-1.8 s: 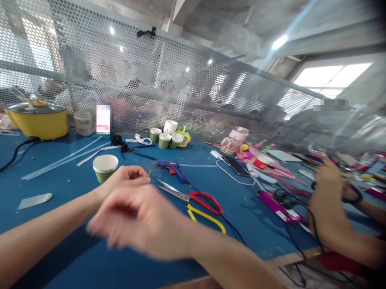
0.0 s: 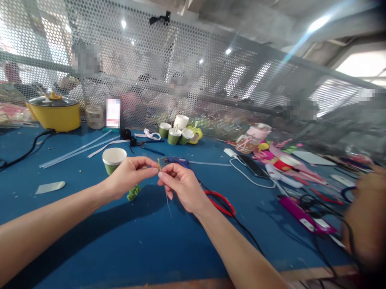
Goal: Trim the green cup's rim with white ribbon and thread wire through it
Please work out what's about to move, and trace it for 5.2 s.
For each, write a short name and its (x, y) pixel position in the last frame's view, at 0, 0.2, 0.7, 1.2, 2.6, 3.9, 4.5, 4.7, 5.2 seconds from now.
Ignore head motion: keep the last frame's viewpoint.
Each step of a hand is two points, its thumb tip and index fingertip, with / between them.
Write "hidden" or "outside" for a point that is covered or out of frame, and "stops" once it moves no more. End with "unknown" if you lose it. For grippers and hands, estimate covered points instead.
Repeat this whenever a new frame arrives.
thin white wire: (165, 190) (167, 189) (162, 191) (160, 190) (157, 178) (154, 183) (159, 177) (157, 184) (159, 177)
left hand: (161, 170)/(158, 170) (160, 170)/(157, 172) (160, 170)/(153, 175) (159, 171)/(153, 176) (153, 175)/(154, 178) (156, 177)/(153, 180) (157, 179)/(157, 183) (153, 180)/(155, 183) (159, 177)/(154, 179)
right hand: (158, 172)/(161, 175) (159, 173)/(161, 176) (156, 178)/(158, 178) (155, 178)/(159, 180) (161, 180)/(158, 184) (158, 185)/(158, 189) (164, 177)/(162, 182) (160, 185)/(159, 191) (161, 179)/(161, 181)

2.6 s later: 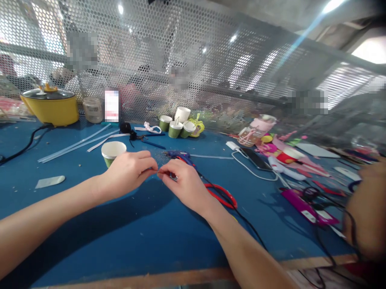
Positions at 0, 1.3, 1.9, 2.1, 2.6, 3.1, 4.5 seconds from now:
thin white wire: (158, 172) (155, 177) (160, 171) (157, 177) (160, 170) hidden (166, 198)
green yarn: hidden (131, 182) (132, 184) (132, 185) (132, 187) hidden (135, 192)
left hand: (153, 168)/(155, 172) (156, 171)/(154, 174) (158, 173)/(157, 176) (153, 173)/(156, 177) (160, 171)/(155, 173) (154, 171)/(157, 175) (164, 179)/(157, 182)
right hand: (162, 174)/(158, 178) (159, 178)/(159, 183) (165, 171)/(163, 175) (161, 179)/(160, 185) (161, 172)/(161, 175) (165, 175)/(161, 179) (160, 166)/(156, 162)

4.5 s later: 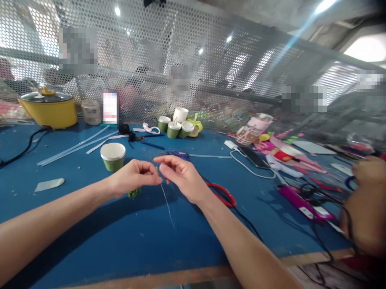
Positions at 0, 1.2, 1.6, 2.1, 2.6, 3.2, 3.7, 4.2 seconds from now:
thin white wire: (165, 197) (84, 108) (158, 226) (157, 224) (158, 224) (160, 220) (158, 224) (156, 201)
green yarn: (134, 193) (163, 164) (128, 152) (122, 149) (125, 150) (129, 150) (127, 151) (122, 152)
green paper cup: (113, 157) (113, 157) (113, 157) (138, 131) (148, 151) stops
blue glue gun: (178, 155) (178, 155) (178, 155) (178, 155) (182, 156) (188, 152) (187, 155) (187, 155)
left hand: (164, 180)/(156, 182) (67, 89)/(42, 94) (164, 204)/(155, 200) (163, 208)/(154, 204) (163, 205)/(153, 203) (164, 200)/(151, 197) (160, 192)/(151, 191) (153, 174)/(144, 178)
right hand: (159, 167)/(155, 163) (158, 153)/(162, 162) (127, 145)/(126, 143) (142, 135)/(143, 136) (184, 161)/(190, 160) (191, 159)/(195, 159) (153, 177)/(148, 177) (152, 175)/(152, 184)

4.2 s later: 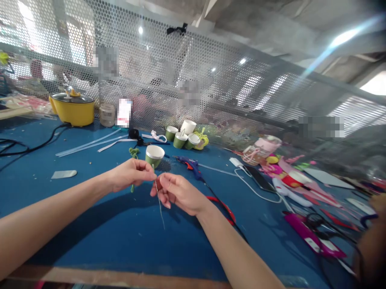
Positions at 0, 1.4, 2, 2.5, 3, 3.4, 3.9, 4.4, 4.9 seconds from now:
right hand: (158, 177)/(156, 186) (152, 184)/(154, 187) (153, 184)/(156, 186) (153, 184)/(155, 187) (155, 178)/(156, 181) stops

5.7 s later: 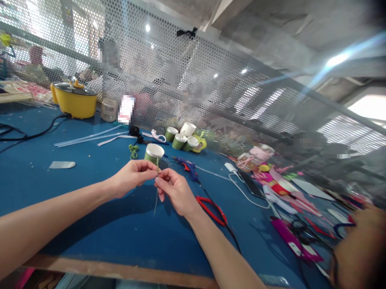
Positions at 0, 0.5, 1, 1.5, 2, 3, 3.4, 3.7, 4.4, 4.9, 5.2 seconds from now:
thin white wire: (157, 191) (160, 195) (162, 194) (160, 200) (156, 193) (159, 193) (159, 193) (163, 198) (161, 197) stops

